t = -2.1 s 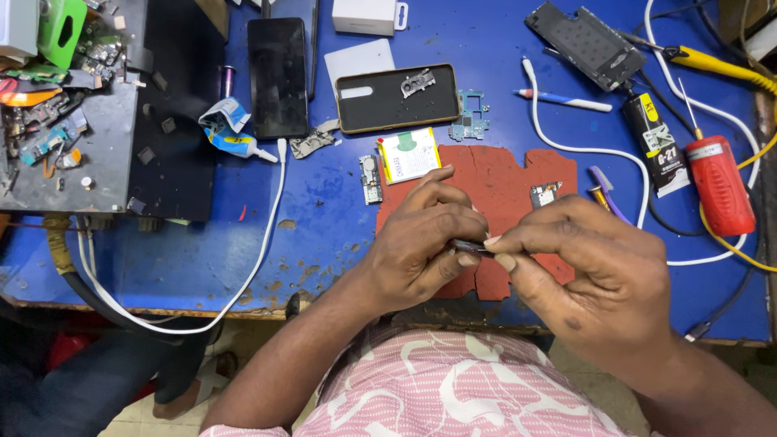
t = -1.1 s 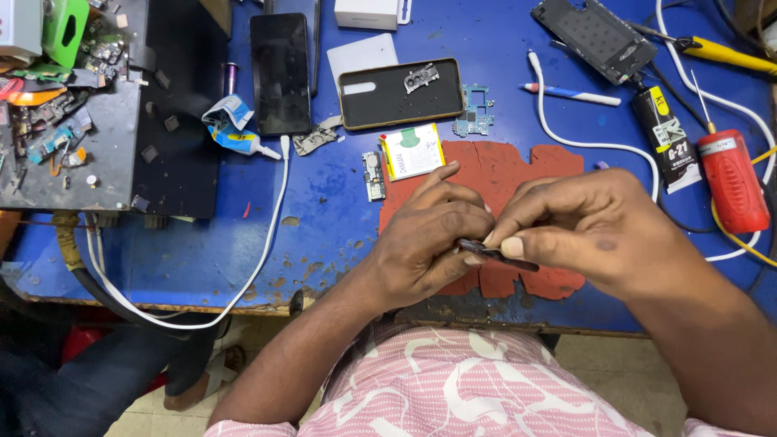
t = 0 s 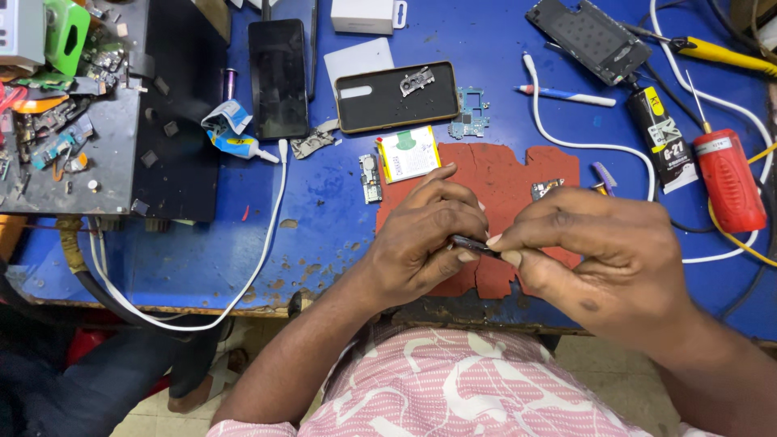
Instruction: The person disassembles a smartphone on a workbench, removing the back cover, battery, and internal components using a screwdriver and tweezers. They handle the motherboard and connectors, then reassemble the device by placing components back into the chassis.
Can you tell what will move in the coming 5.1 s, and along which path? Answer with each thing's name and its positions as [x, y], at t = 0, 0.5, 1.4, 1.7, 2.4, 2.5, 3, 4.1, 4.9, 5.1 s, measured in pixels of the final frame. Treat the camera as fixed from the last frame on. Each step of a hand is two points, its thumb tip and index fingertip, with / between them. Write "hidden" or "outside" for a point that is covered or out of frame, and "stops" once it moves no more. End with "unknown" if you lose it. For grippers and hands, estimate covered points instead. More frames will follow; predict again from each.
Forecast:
opened smartphone chassis: [476, 246] [491, 254] [457, 237] [466, 251] [464, 266] [464, 265] [463, 267] [454, 267] [425, 264] [409, 264]
SIM card tray: hidden hidden hidden hidden hidden hidden hidden hidden [485, 161] [468, 165]
pointed scalpel blade: hidden [490, 248] hidden hidden hidden hidden hidden hidden [483, 228] [483, 228]
left hand: [481, 255]/[481, 235] [482, 260]/[484, 240] [455, 202]/[461, 195] [469, 217]/[467, 218] [478, 231]/[467, 234] [475, 231]/[467, 234] [468, 231]/[465, 235] [463, 233]/[464, 232] [431, 221]/[431, 234] [406, 222]/[418, 225]
right hand: [522, 255]/[505, 238] [516, 245]/[498, 241] [511, 238]/[507, 225] [503, 202]/[495, 173] [486, 224]/[491, 179] [481, 221]/[498, 183] [481, 217]/[509, 187] [484, 220]/[483, 175] [491, 172]/[497, 154] [487, 183]/[473, 159]

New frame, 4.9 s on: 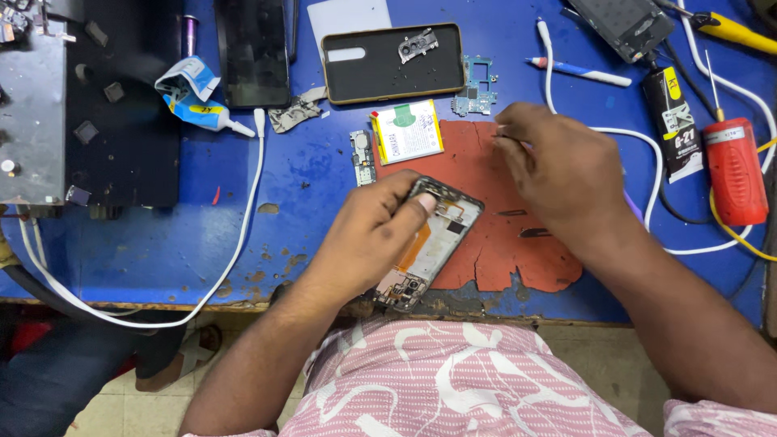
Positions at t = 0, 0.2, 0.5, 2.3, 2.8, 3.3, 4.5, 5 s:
opened smartphone chassis: [421, 246] [405, 247] [387, 256] [367, 224] [369, 225] [373, 222] [391, 236] [380, 229]
SIM card tray: [500, 134] [481, 134] [460, 134] stops
left hand: [430, 200]/[428, 213] [401, 200]/[415, 203] [378, 212]/[395, 210] [352, 187]/[370, 179] [352, 187]/[372, 177] [355, 185]/[374, 178] [429, 235]/[433, 203] [303, 325]/[311, 307]
right hand: [499, 143]/[510, 123] [494, 156]/[482, 129] [531, 141]/[536, 96] unknown

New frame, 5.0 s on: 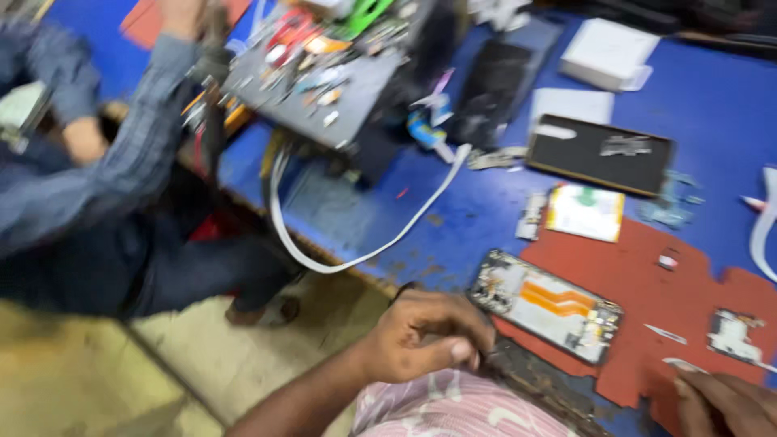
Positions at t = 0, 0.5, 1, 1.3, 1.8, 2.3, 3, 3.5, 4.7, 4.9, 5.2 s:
opened smartphone chassis: [545, 306] [545, 306] [545, 306] [545, 306] [545, 306] [569, 326] [573, 328] [576, 322] [614, 332] [616, 326] [606, 316]
left hand: [464, 349]/[476, 340] [360, 340]/[371, 339] [391, 327]/[385, 300] [447, 378]/[463, 368] [581, 364]/[620, 348] [596, 380]/[611, 341] [592, 379]/[606, 342] [606, 371]/[624, 340] [636, 394]/[673, 363] [631, 389]/[671, 358] [590, 337]/[617, 315]

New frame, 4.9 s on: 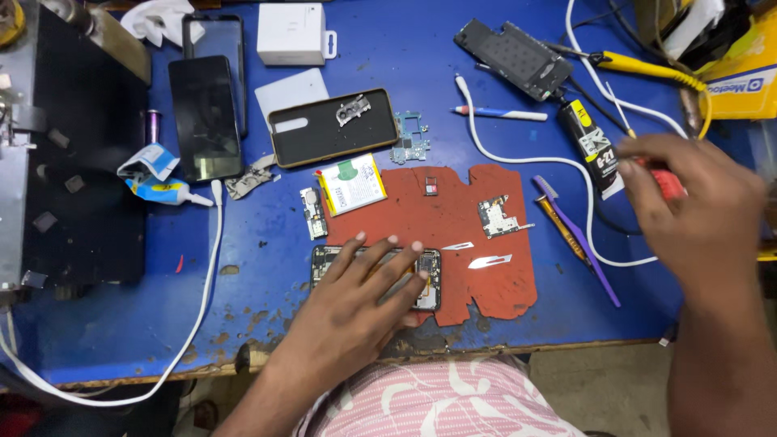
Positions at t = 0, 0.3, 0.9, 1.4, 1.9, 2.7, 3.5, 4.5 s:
opened smartphone chassis: [376, 278] [367, 275] [365, 277] [364, 280] [366, 278] [364, 301] [364, 305] [364, 308]
metal tweezers: hidden hidden hidden hidden [502, 50] [525, 246] [501, 249] [491, 247]
left hand: [411, 321]/[418, 277] [362, 303]/[363, 275] [359, 299]/[361, 274] [358, 300]/[362, 274] [354, 300]/[361, 273] [410, 333]/[408, 290] [418, 333]/[408, 293] [420, 333]/[407, 296]
right hand: [620, 161]/[627, 149] [493, 95]/[473, 81] [472, 78]/[471, 64] [468, 81]/[469, 68] [508, 59]/[512, 51] [493, 276]/[498, 259] [462, 260]/[487, 248] [457, 261]/[477, 253]

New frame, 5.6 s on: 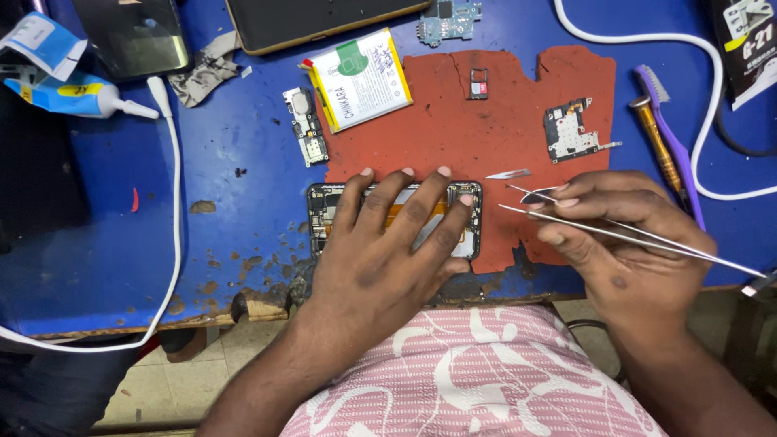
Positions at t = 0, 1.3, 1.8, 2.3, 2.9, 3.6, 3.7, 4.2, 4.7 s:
opened smartphone chassis: [395, 221] [403, 222] [398, 217] [373, 193] [367, 203] stops
metal tweezers: [631, 240] [504, 291] [643, 230] [651, 207] [678, 255] [591, 247] [591, 246] [588, 248] [583, 246]
small charging port circuit board: [470, 216] [470, 216] [515, 204] [527, 208] [473, 236] stops
left hand: [464, 270]/[457, 208] [455, 269]/[457, 228] [457, 258]/[450, 209] [439, 225]/[429, 176] [458, 245]/[468, 220] [457, 249]/[463, 218] [457, 249]/[462, 220] [449, 251]/[458, 230] [451, 250]/[456, 226]
right hand: [548, 230]/[568, 208] [488, 275]/[478, 260] [580, 224]/[587, 212] [607, 216]/[609, 207] [585, 249]/[574, 238] [499, 246]/[500, 223] [499, 246]/[501, 223] [497, 248]/[497, 228] [495, 245]/[495, 228]

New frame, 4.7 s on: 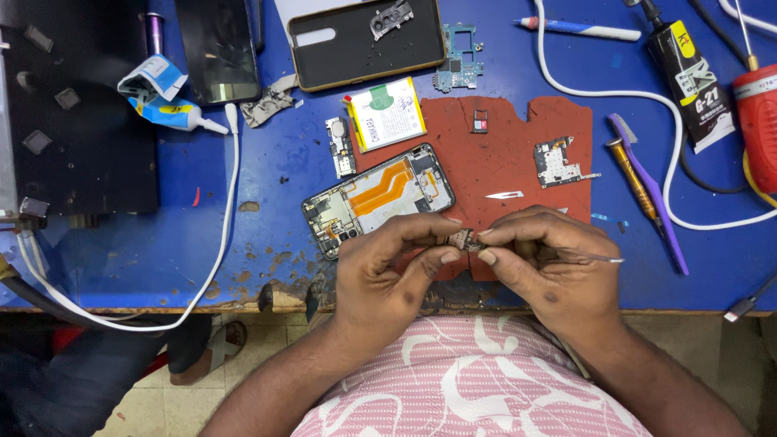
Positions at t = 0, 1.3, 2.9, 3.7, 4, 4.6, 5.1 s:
small charging port circuit board: [467, 240] [466, 237] outside hidden hidden hidden hidden
left hand: [449, 250]/[453, 228] [452, 248]/[450, 228] outside outside outside outside outside

